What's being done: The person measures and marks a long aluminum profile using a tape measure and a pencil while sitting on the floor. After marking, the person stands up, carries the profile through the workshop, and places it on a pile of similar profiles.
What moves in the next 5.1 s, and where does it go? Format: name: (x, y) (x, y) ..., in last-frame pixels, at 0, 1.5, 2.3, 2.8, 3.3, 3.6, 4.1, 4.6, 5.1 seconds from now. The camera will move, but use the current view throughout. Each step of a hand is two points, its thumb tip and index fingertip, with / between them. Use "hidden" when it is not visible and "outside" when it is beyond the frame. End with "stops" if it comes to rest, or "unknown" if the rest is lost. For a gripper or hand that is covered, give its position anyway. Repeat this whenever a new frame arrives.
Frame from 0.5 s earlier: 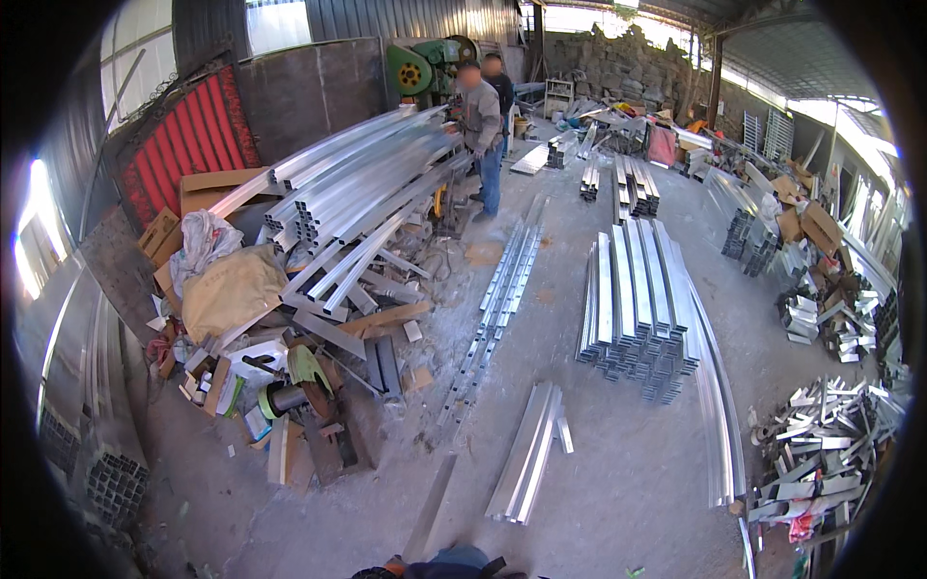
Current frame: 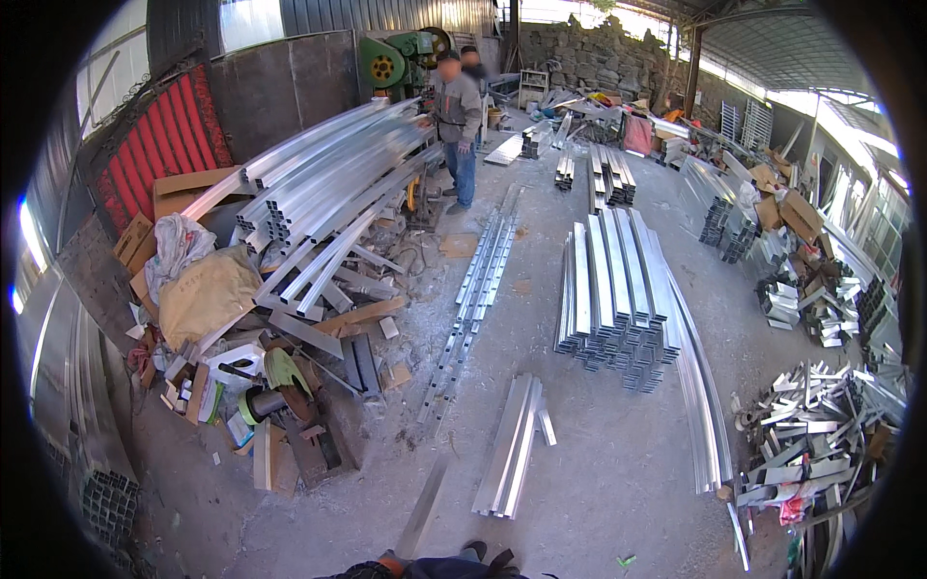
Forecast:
short rectangular aluminum profile: (422, 510) (625, 420) (710, 333) (710, 316) (748, 278) (752, 273) (758, 265) (779, 274) (795, 291)
left hand: (405, 564)/(387, 560) (615, 456)/(595, 445) (706, 349)/(690, 347) (718, 329)/(703, 325) (764, 303)/(754, 300) (765, 293)/(756, 291) (770, 280)/(761, 278) (781, 279)/(773, 276) (788, 281)/(781, 278)
right hand: outside (710, 507)/(708, 510) (765, 395)/(761, 399) (771, 375)/(766, 380) (795, 329)/(794, 333) (792, 323)/(793, 326) (795, 304)/(793, 312) (799, 321)/(797, 326) (818, 325)/(817, 328)

